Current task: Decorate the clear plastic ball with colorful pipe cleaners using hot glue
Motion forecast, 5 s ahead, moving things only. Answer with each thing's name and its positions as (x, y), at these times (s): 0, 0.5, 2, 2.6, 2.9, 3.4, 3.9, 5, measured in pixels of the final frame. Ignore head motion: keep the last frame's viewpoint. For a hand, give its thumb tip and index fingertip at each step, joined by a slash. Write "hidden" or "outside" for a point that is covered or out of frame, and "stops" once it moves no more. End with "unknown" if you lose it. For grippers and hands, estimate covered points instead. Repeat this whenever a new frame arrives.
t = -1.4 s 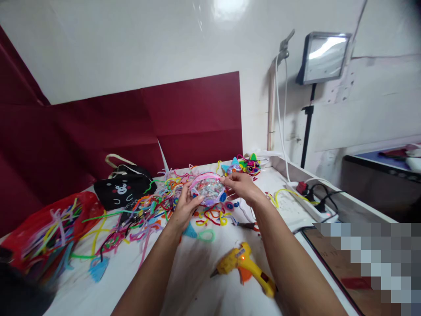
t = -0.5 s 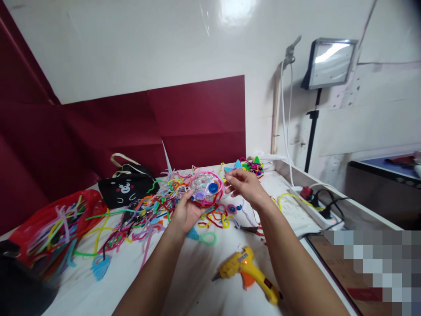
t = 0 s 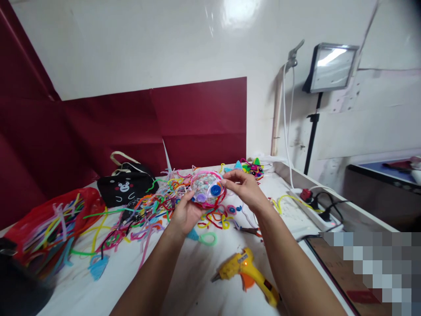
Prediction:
clear plastic ball decorated with pipe cleaners: (208, 190) (207, 190) (202, 179) (203, 184) (203, 187) (198, 207) (198, 214) (202, 218)
yellow hot glue gun: (244, 266) (244, 266) (244, 266) (244, 266) (244, 265) (245, 269) (263, 220) (268, 240)
left hand: (195, 190)/(201, 180) (192, 190)/(198, 180) (195, 194)/(194, 175) (194, 187)/(198, 177) (192, 190)/(196, 180) (189, 215)/(195, 198) (185, 225)/(195, 211) (187, 231)/(196, 216)
right hand: (220, 181)/(223, 180) (221, 181)/(224, 178) (200, 196)/(217, 163) (231, 225)/(232, 214) (262, 293)/(260, 282) (255, 290)/(259, 283) (274, 245)/(268, 227) (258, 261)/(257, 234)

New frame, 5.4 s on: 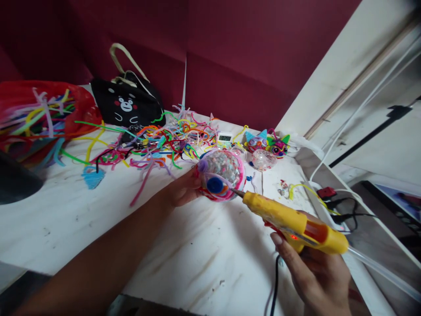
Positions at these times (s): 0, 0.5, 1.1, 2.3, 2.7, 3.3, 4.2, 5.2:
clear plastic ball decorated with pipe cleaners: (222, 174) (222, 175) (222, 174) (222, 174) (222, 174) (222, 174) (222, 175) (210, 163)
yellow hot glue gun: (295, 226) (291, 225) (290, 228) (290, 230) (290, 232) (291, 235) (291, 237) (244, 227)
left hand: (204, 183)/(219, 166) (204, 185)/(217, 166) (204, 182)/(219, 163) (205, 182)/(218, 169) (204, 181)/(218, 170) (203, 181)/(217, 174) (203, 182)/(218, 172) (192, 171)/(200, 161)
right hand: (275, 238)/(288, 216) (275, 239)/(280, 225) (275, 240)/(279, 226) (279, 240)/(280, 231) (274, 236)/(278, 230) (275, 237)/(274, 227) (274, 240)/(279, 228) (238, 238)/(243, 236)

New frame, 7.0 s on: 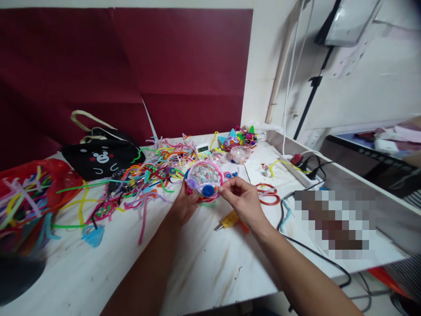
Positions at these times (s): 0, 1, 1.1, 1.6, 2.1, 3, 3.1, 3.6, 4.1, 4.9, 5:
clear plastic ball decorated with pipe cleaners: (204, 181) (207, 184) (208, 183) (212, 184) (215, 184) (221, 184) (222, 184) (223, 185) (222, 181) (218, 163) (216, 162)
left hand: (198, 194)/(195, 168) (202, 194)/(197, 171) (204, 194)/(198, 172) (209, 191)/(201, 174) (206, 186)/(204, 173) (206, 184)/(210, 176) (208, 184)/(210, 176) (214, 189)/(210, 177) (215, 187)/(208, 172) (215, 168)/(207, 156) (212, 168)/(205, 156)
right hand: (217, 188)/(221, 191) (221, 186)/(228, 185) (223, 186)/(229, 183) (227, 183)/(233, 177) (229, 183)/(236, 177) (236, 183)/(241, 177) (237, 183)/(242, 177) (239, 183)/(242, 176) (240, 180)/(244, 173) (236, 157)/(237, 152) (233, 156)/(234, 152)

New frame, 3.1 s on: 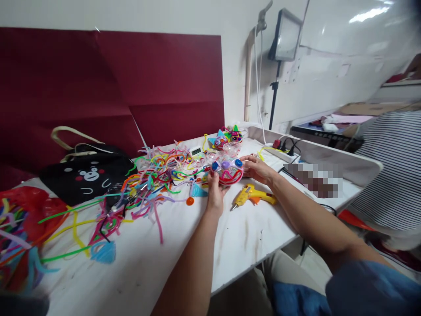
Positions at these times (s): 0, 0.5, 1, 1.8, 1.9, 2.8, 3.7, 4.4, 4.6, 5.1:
clear plastic ball decorated with pipe cleaners: (227, 169) (228, 170) (227, 166) (220, 152) (218, 151) (215, 159) (216, 159) (217, 157) stops
left hand: (215, 171)/(214, 167) (222, 173)/(214, 167) (224, 170)/(211, 163) (219, 155)/(209, 148) (217, 156)/(207, 149) (210, 164)/(206, 160) (213, 166)/(202, 162) stops
right hand: (239, 164)/(241, 161) (241, 165)/(241, 160) (242, 160)/(242, 156) (234, 143)/(233, 142) (232, 144)/(230, 142) (227, 150)/(226, 147) (230, 150)/(227, 146) (232, 150)/(229, 144) (232, 149)/(230, 142) (232, 146)/(230, 140)

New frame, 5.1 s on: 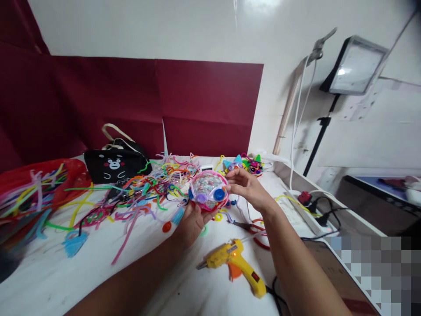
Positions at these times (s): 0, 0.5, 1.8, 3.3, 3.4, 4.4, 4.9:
clear plastic ball decorated with pipe cleaners: (209, 190) (208, 190) (212, 193) (216, 195) (216, 196) (215, 197) (213, 192)
left hand: (198, 201)/(197, 186) (196, 199)/(202, 189) (208, 205)/(199, 185) (211, 207)/(208, 196) (211, 206)/(208, 197) (209, 203)/(210, 195) (207, 200)/(211, 196)
right hand: (224, 189)/(229, 179) (223, 186)/(229, 178) (215, 215)/(214, 172) (235, 175)/(231, 168) (237, 172)/(232, 170) (223, 194)/(226, 181) (231, 182)/(233, 175)

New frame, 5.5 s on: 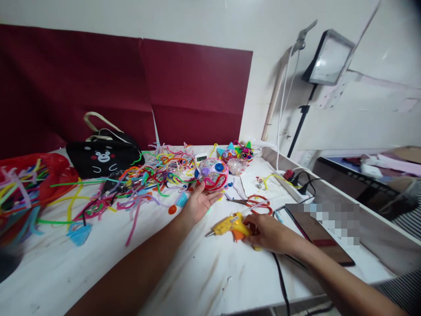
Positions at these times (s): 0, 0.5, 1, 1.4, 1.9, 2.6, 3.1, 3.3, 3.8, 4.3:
yellow hot glue gun: (236, 225) (235, 222) (256, 183) (254, 189) (251, 190) (248, 192) (246, 194) stops
left hand: (205, 181)/(212, 179) (201, 179)/(205, 174) (201, 178)/(205, 176) (202, 178)/(208, 174) (204, 178)/(209, 171) (206, 180)/(212, 174) (206, 180)/(213, 179) stops
right hand: (246, 241)/(245, 234) (246, 234)/(247, 230) (253, 199)/(260, 191) (244, 198)/(252, 189) (243, 200)/(248, 192) stops

